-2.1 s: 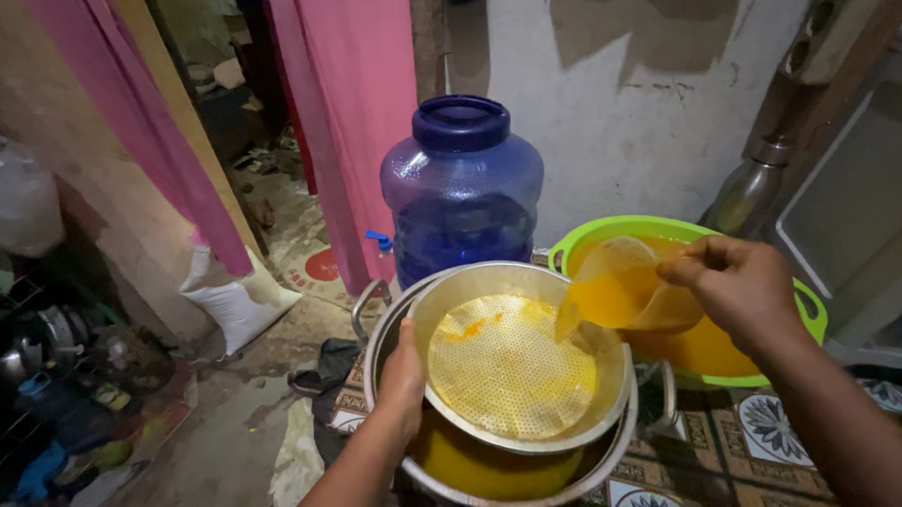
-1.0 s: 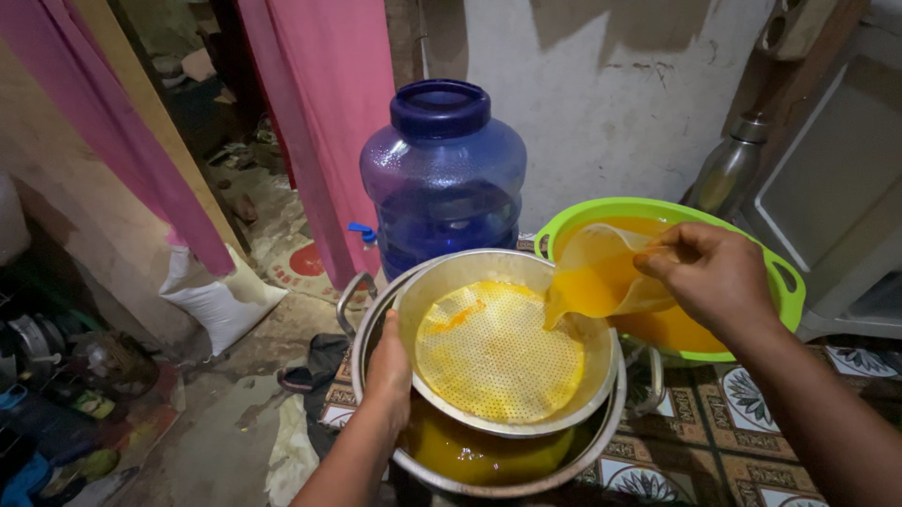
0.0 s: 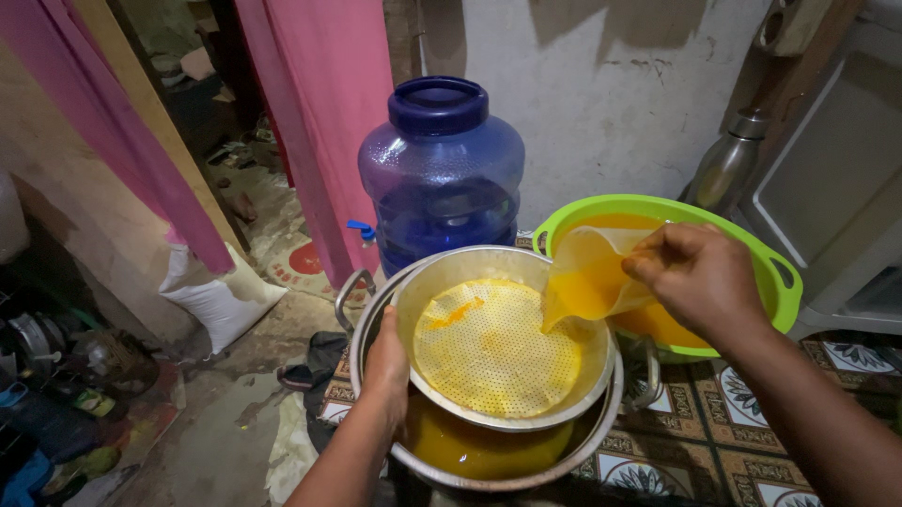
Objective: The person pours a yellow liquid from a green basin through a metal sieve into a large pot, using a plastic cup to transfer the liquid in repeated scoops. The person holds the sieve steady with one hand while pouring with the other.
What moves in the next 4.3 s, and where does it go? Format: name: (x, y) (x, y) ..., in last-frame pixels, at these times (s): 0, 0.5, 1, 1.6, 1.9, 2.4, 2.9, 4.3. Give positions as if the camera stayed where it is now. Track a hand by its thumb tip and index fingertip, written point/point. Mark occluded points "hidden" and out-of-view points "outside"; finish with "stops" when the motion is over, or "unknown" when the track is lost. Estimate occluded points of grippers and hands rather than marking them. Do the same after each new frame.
translucent plastic measuring cup: (603, 273) (602, 274) (601, 276) (581, 278) (573, 278) (657, 237) (690, 263) (644, 272)
right hand: (631, 266)/(643, 261) (626, 272)/(638, 266) (623, 280)/(630, 277) (583, 317)/(593, 312) (580, 317)/(592, 316) (686, 234)/(692, 233) (692, 300)/(687, 293) (698, 253)/(699, 251)

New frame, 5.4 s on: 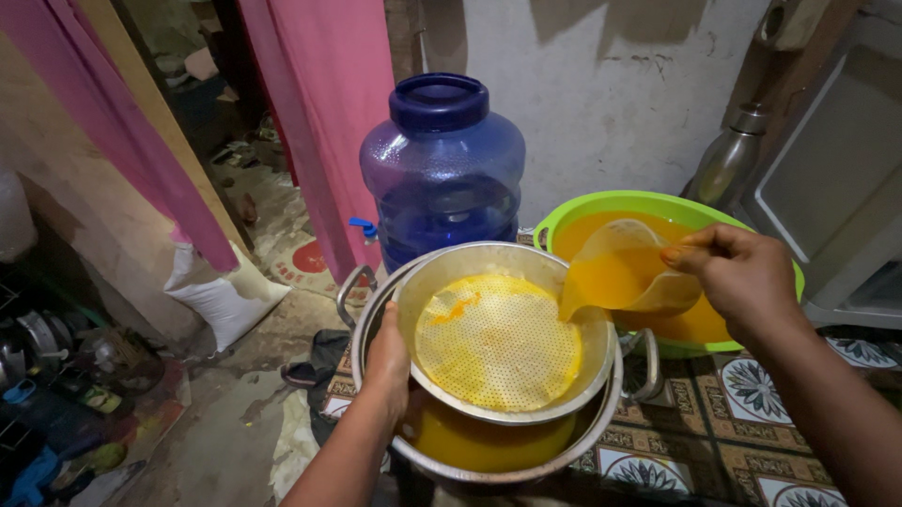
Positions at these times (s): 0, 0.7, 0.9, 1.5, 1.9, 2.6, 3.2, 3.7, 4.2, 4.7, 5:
translucent plastic measuring cup: (631, 270) (630, 270) (629, 271) (627, 269) (626, 272) (621, 273) (619, 276) (619, 275) (610, 265) (597, 267) (664, 241)
right hand: (672, 256)/(676, 253) (667, 257)/(671, 252) (667, 259)/(671, 254) (662, 261)/(667, 257) (659, 261)/(662, 254) (651, 266)/(658, 258) (647, 273)/(655, 264) (638, 279)/(648, 273) (623, 292)/(633, 289) (616, 292)/(621, 292) (707, 233)/(708, 236)

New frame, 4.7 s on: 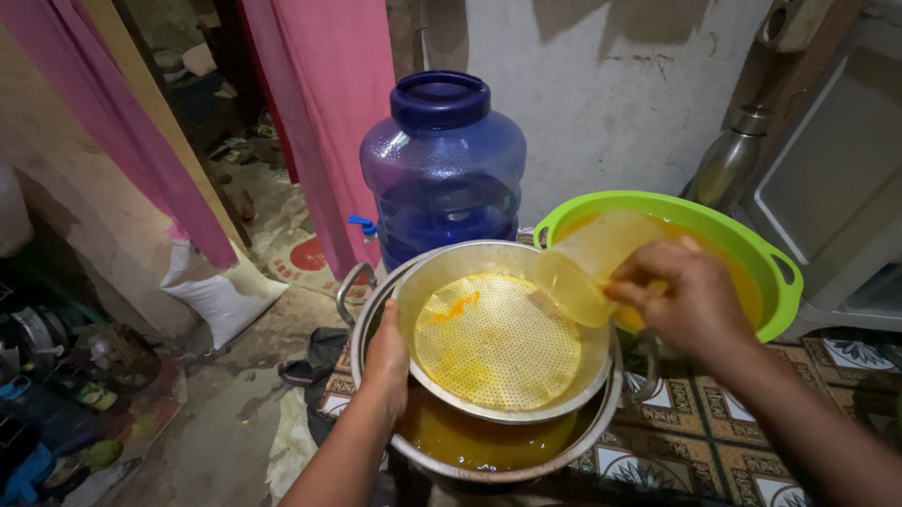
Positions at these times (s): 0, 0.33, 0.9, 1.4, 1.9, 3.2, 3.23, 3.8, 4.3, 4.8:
translucent plastic measuring cup: (598, 265) (664, 239) (706, 265) (669, 286) (646, 283) (620, 265) (619, 265) (614, 266) stops
right hand: (616, 290)/(621, 290) (708, 232)/(708, 235) (703, 292)/(699, 290) (662, 306)/(672, 298) (688, 276)/(692, 275) (649, 258)/(660, 252) (649, 259)/(660, 253) (644, 263)/(655, 257) (637, 265)/(651, 255) (634, 269)/(650, 259)

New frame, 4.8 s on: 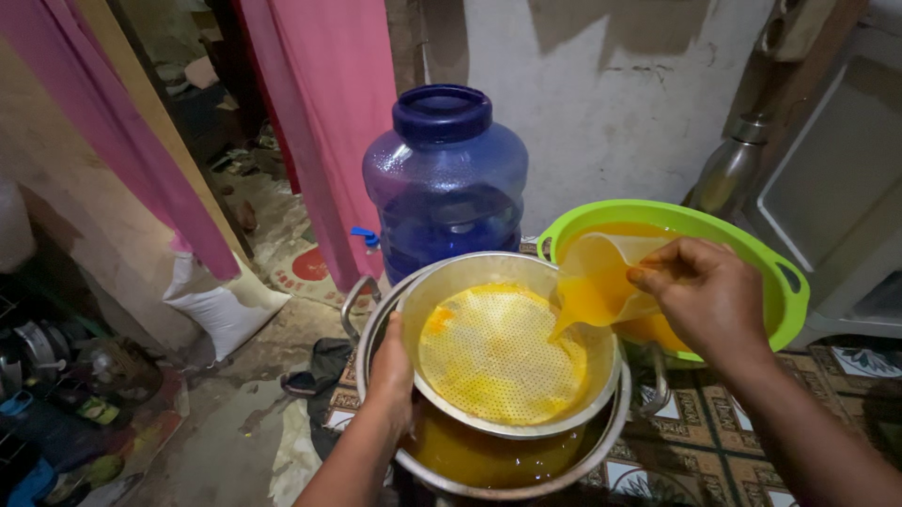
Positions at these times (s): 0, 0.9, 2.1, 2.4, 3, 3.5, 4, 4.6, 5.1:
translucent plastic measuring cup: (615, 280) (614, 281) (607, 276) (603, 277) (645, 259) (674, 270) (667, 283) (650, 297) (650, 284)
right hand: (637, 279)/(653, 269) (634, 283)/(646, 279) (611, 306)/(620, 304) (606, 319)/(616, 315) (699, 252)/(704, 251) (669, 282)/(683, 278) (662, 304)/(671, 301) (658, 303)/(664, 301) (703, 272)/(708, 273)

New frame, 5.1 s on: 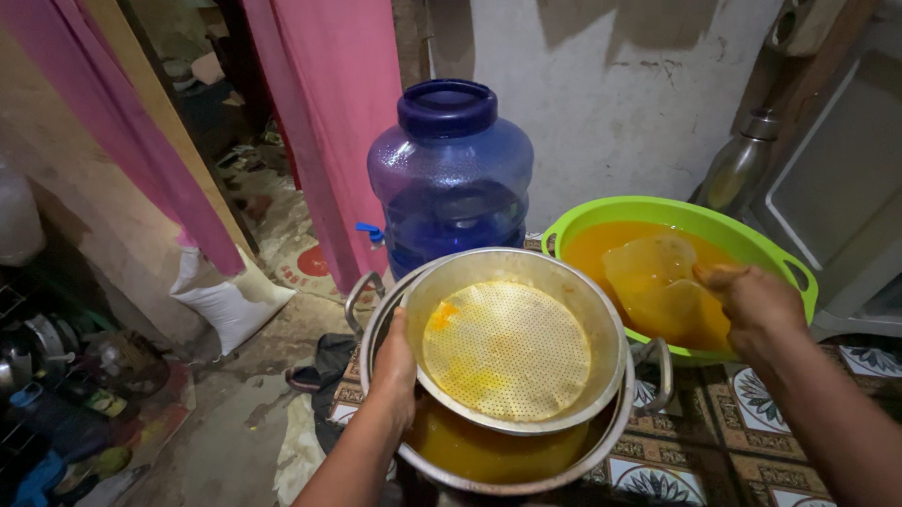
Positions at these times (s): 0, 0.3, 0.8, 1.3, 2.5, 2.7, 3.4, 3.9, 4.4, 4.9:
translucent plastic measuring cup: (655, 282) (644, 271) (630, 267) (626, 266) (621, 271) stops
right hand: (710, 270)/(714, 272) (702, 259)/(702, 255) (668, 257)/(674, 252) (659, 264)/(669, 258) (650, 270)/(659, 262) (647, 268)/(656, 260) (642, 272)/(656, 262) (638, 274)/(653, 264) (636, 279)/(648, 271) (636, 281)/(645, 281)

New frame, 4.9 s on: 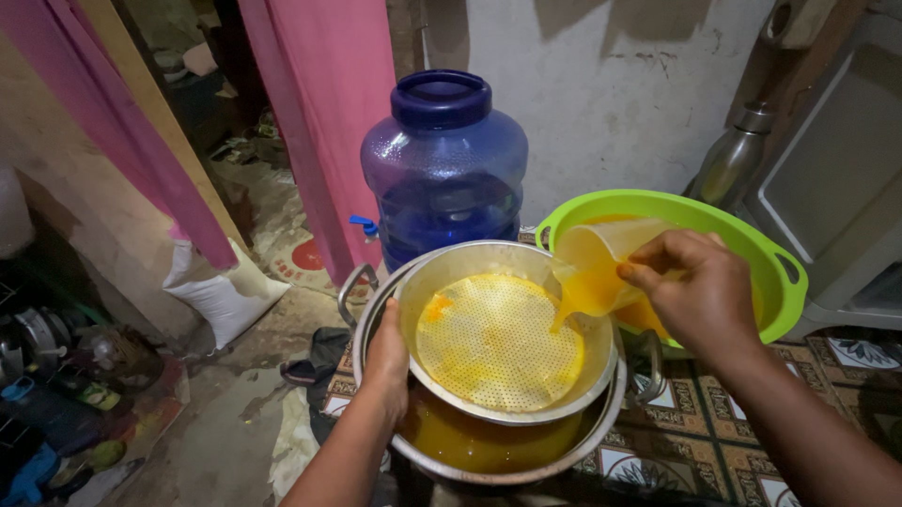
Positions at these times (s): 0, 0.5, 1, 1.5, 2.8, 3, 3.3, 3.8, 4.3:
translucent plastic measuring cup: (609, 266) (608, 264) (606, 263) (603, 261) (636, 280) (641, 274) (631, 243) (600, 256) (600, 261)
right hand: (629, 274)/(637, 273) (624, 278)/(635, 273) (616, 283)/(626, 286) (612, 298)/(617, 297) (665, 285)/(667, 285) (691, 269)/(690, 270) (686, 230)/(688, 226) (638, 246)/(648, 244) (632, 258)/(644, 257)

